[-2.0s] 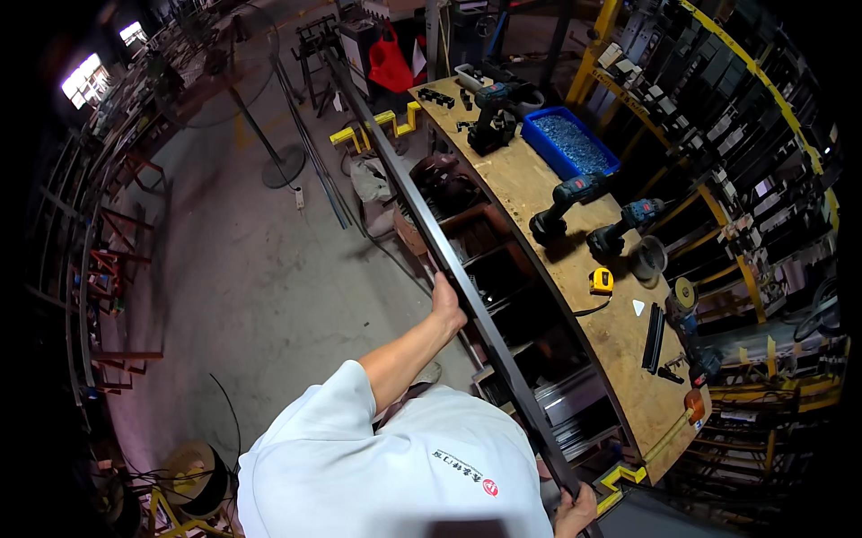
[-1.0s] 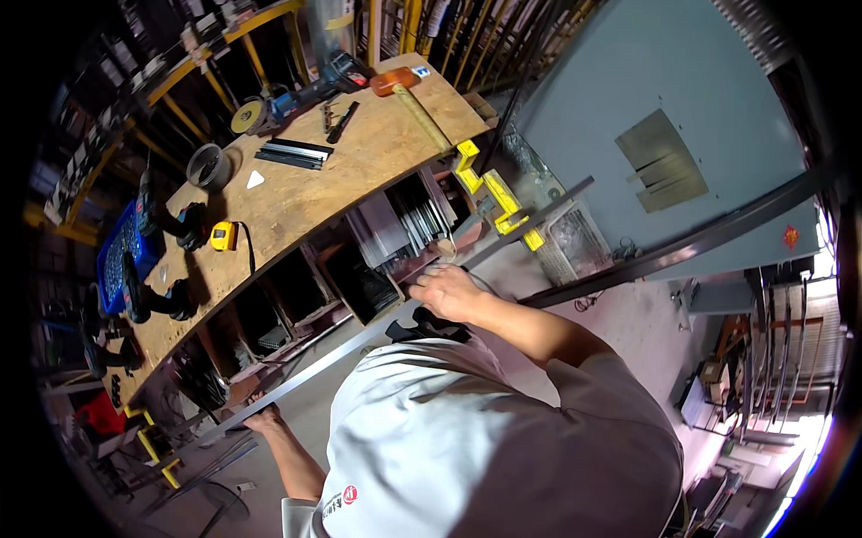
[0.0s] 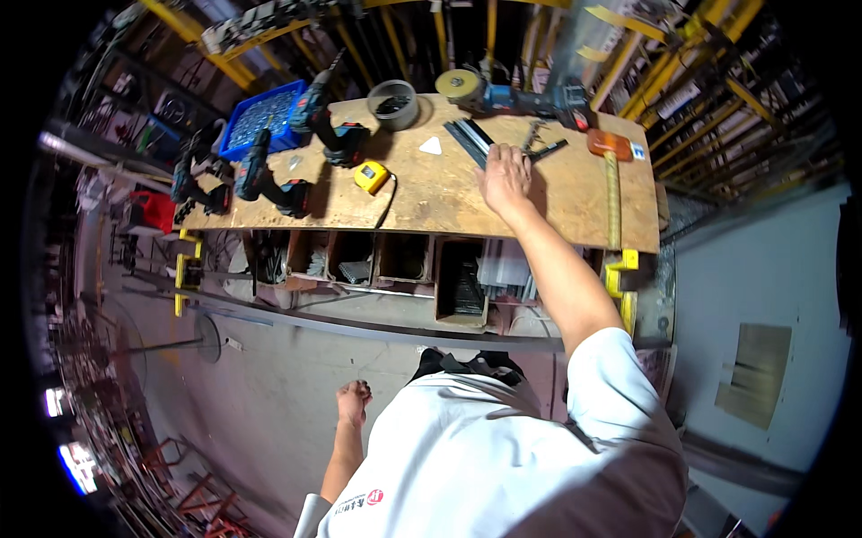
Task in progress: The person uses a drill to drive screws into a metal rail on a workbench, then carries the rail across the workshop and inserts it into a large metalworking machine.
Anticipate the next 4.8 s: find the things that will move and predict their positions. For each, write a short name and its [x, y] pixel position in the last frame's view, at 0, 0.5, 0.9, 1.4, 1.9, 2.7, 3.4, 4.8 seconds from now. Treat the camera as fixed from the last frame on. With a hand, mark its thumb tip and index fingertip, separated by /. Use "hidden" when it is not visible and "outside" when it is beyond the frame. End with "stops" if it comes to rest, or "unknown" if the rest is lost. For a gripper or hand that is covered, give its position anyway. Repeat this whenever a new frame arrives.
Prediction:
long dark metal rail: [364, 331] [364, 331] [364, 331] [364, 331] [364, 331] [400, 322] [405, 328] [383, 324]
short black profile strip: hidden hidden [472, 142] [530, 231] [460, 308] [584, 341] [557, 341] [564, 339]
left hand: [357, 382]/[363, 386] [380, 415]/[388, 418] [374, 384]/[382, 386] [362, 363]/[368, 361] [435, 299]/[443, 310] [525, 323]/[523, 317] [506, 349]/[507, 334] [533, 356]/[534, 330]
right hand: [477, 170]/[491, 151] [473, 174]/[473, 165] [489, 157]/[492, 156] [524, 247]/[519, 251] [459, 357]/[454, 359] [591, 375]/[604, 359] [594, 354]/[593, 342] [621, 347]/[630, 329]

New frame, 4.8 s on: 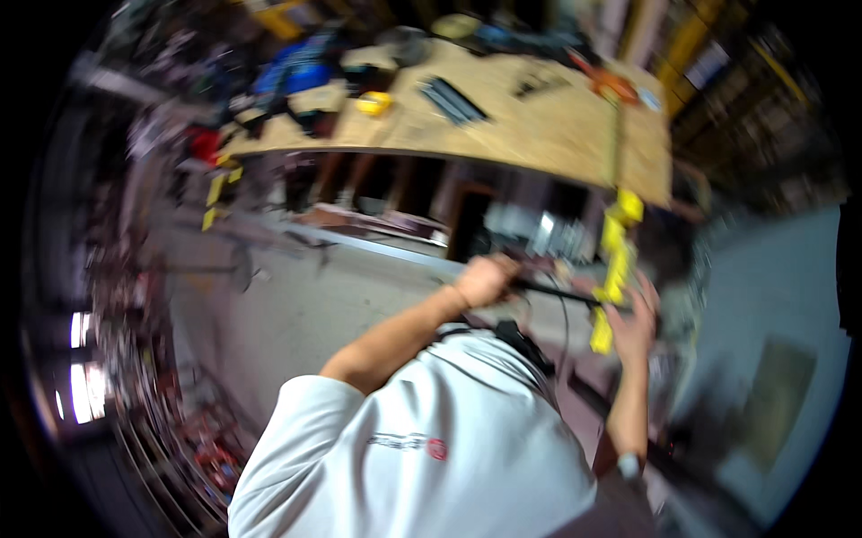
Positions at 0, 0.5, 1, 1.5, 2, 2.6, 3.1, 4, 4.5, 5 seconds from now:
long dark metal rail: [384, 250] [337, 238] stops
blue cordless drill with yellow bit: [285, 108] [285, 108] [285, 108] [286, 97] [268, 164] [343, 318] [416, 441] [459, 397] [552, 408] [619, 432]
small silver screw: hidden hidden hidden hidden hidden hidden [401, 295] [448, 256] [508, 282] [570, 314]
left hand: [511, 297]/[516, 268] [356, 191]/[357, 192] [301, 79]/[293, 81] [304, 75]/[308, 74] [308, 71]/[305, 73] [309, 165]/[317, 180] [386, 286]/[381, 304] [457, 245]/[443, 262] [496, 251]/[501, 262] [581, 310]/[590, 289]
right hand: [611, 307]/[623, 287] [516, 254]/[521, 245] [311, 169]/[323, 144] [298, 121]/[312, 102] [286, 200]/[296, 168] [360, 325]/[375, 302] [419, 424]/[456, 411] [444, 412]/[495, 377] [520, 407]/[564, 368] [591, 438]/[629, 417]

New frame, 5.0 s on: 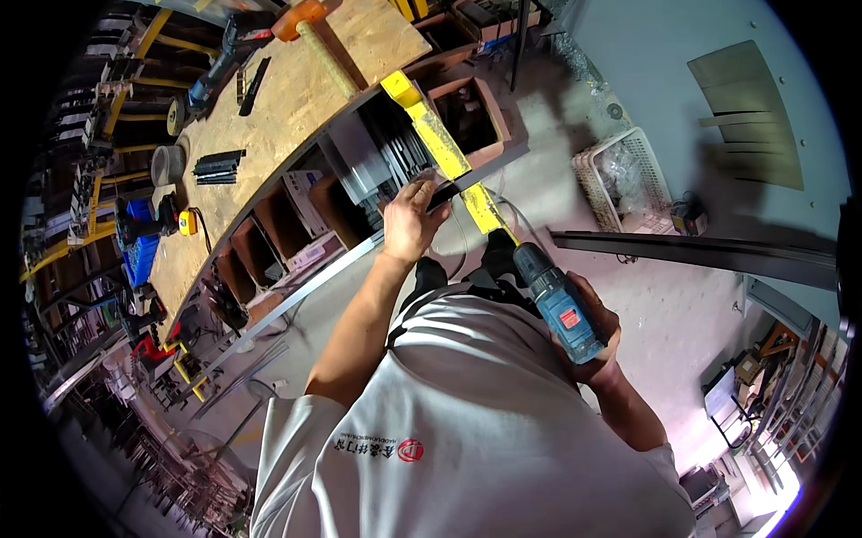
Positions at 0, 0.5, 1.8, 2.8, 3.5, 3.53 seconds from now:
long dark metal rail: [321, 280] [327, 289] [359, 278] [349, 286] [353, 301] [353, 301]
blue cordless drill with yellow bit: [562, 308] [555, 304] [515, 259] [481, 245] [471, 270] [470, 271]
short black profile strip: [434, 200] [428, 215] [432, 222] [432, 227] [431, 245] [431, 245]
small silver screw: [398, 246] [479, 214] [444, 200] [427, 193] [447, 195] [447, 195]
left hand: [447, 208]/[437, 184] [453, 211]/[447, 195] [461, 211]/[448, 197] [461, 215]/[448, 193] [461, 225]/[448, 196] [461, 224]/[448, 196]
right hand: [549, 326]/[571, 276] [543, 320]/[563, 267] [518, 282]/[511, 219] [482, 273]/[472, 211] [481, 286]/[474, 226] [481, 286]/[475, 226]

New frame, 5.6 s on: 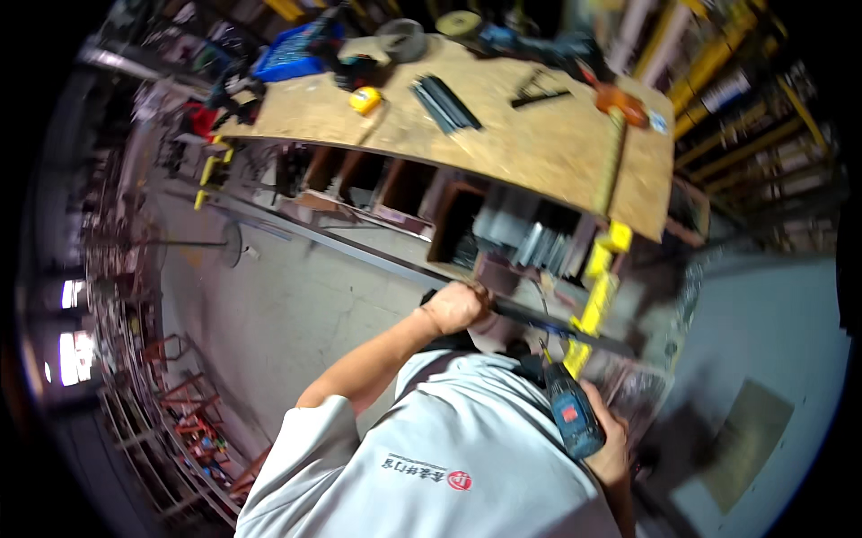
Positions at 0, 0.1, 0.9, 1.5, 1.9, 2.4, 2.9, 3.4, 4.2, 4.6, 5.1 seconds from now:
long dark metal rail: [353, 250] [340, 245] [328, 236] [328, 236] [328, 236] [328, 236] [328, 236] [328, 236] [328, 236] [383, 261] [384, 268]
blue cordless drill with yellow bit: [571, 410] [564, 395] [407, 302] [356, 288] [381, 321] [472, 433] [498, 469] [494, 453] [489, 434] [493, 418] [493, 394]
small silver screw: hidden hidden hidden hidden hidden [459, 313] [500, 361] [491, 344] [496, 326] [501, 320] [498, 308]
left hand: [482, 311]/[484, 299] [471, 302]/[473, 286] [293, 58]/[294, 58] [289, 55]/[286, 54] [268, 71]/[266, 78] [459, 291]/[460, 300] [500, 338]/[504, 350] [486, 320]/[492, 332] [486, 309]/[486, 312] [491, 312]/[499, 293] [493, 315]/[499, 296]
right hand: [569, 428]/[585, 379] [563, 418]/[578, 370] [392, 315]/[432, 296] [346, 297]/[384, 278] [372, 335]/[407, 292] [470, 434]/[493, 415] [498, 470]/[528, 453] [493, 454]/[523, 432] [488, 433]/[517, 408] [486, 419]/[520, 394] [489, 398]/[519, 373]

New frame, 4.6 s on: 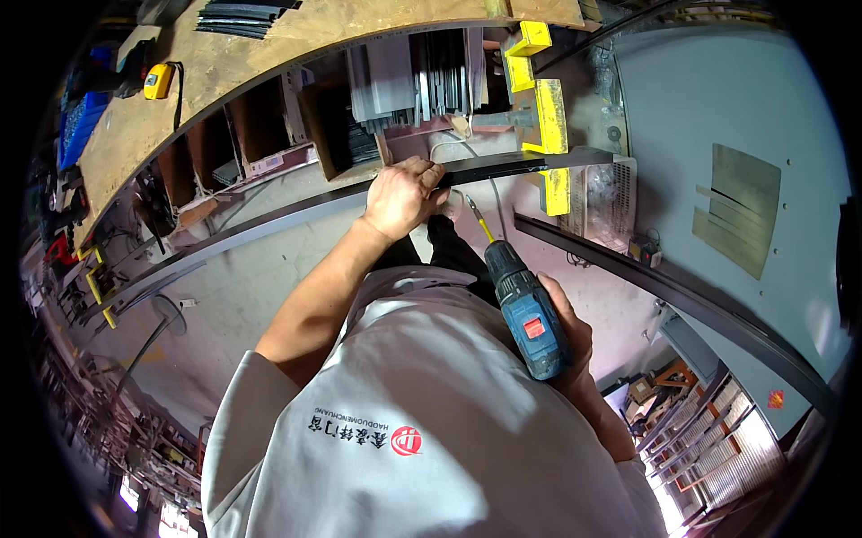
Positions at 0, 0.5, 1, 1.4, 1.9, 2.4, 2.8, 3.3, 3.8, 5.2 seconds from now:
long dark metal rail: [296, 215] [302, 221] [305, 224] [306, 227] [317, 240] [318, 247] [317, 254] [296, 217] [259, 206] [290, 226]
blue cordless drill with yellow bit: [528, 315] [513, 289] [506, 278] [490, 273] [486, 273] [483, 270] [476, 250] [557, 317] [532, 272] outside
short black profile strip: [490, 171] [491, 171] [493, 174] [493, 175] [493, 175] [493, 177] [494, 174] [496, 172] [401, 180] [472, 173]
small silver screw: [469, 200] [456, 188] [451, 183] [447, 177] [449, 179] [452, 184] [450, 181] hidden hidden hidden
left hand: [444, 195]/[442, 170] [449, 198]/[444, 174] [445, 199]/[445, 176] [448, 199]/[446, 176] [447, 201]/[447, 176] [447, 204]/[446, 179] [447, 206]/[448, 178] [443, 196]/[443, 175] [316, 220]/[308, 197] [208, 260]/[204, 254]
right hand: [520, 318]/[541, 273] [512, 297]/[527, 250] [503, 298]/[518, 237] [493, 297]/[501, 229] [495, 300]/[494, 229] [503, 303]/[495, 235] [503, 290]/[488, 219] [551, 337]/[555, 255] [511, 308]/[521, 218] [328, 22]/[335, 20]

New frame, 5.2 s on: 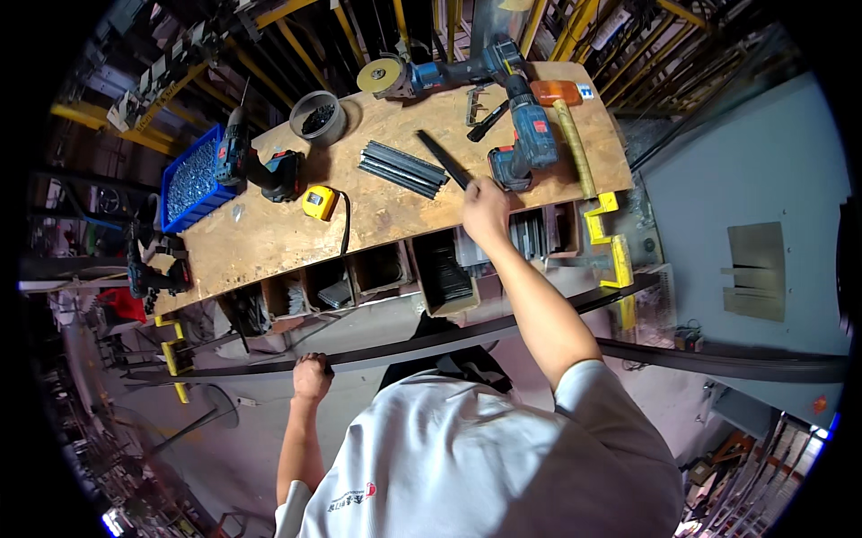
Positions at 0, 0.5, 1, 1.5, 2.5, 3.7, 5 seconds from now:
long dark metal rail: [384, 351] [373, 347] [366, 332] [340, 355] [306, 348] [297, 361] [312, 363]
short black profile strip: [566, 307] [570, 307] [591, 307] [560, 321] [490, 350] [458, 350] [488, 348]
short black profile strip: [446, 161] [467, 190] [451, 235] [351, 385] [340, 346] [303, 364] [311, 365]
left hand: [328, 371]/[323, 365] [318, 364]/[318, 360] [270, 369]/[267, 359] [350, 355]/[352, 350] [316, 360]/[312, 358] [277, 378]/[272, 365] [205, 244]/[208, 239]
right hand: [473, 193]/[476, 190] [468, 210]/[467, 218] [446, 280]/[442, 291] [376, 411]/[369, 404] [357, 356]/[348, 343] [326, 373]/[317, 355] [382, 374]/[394, 356]

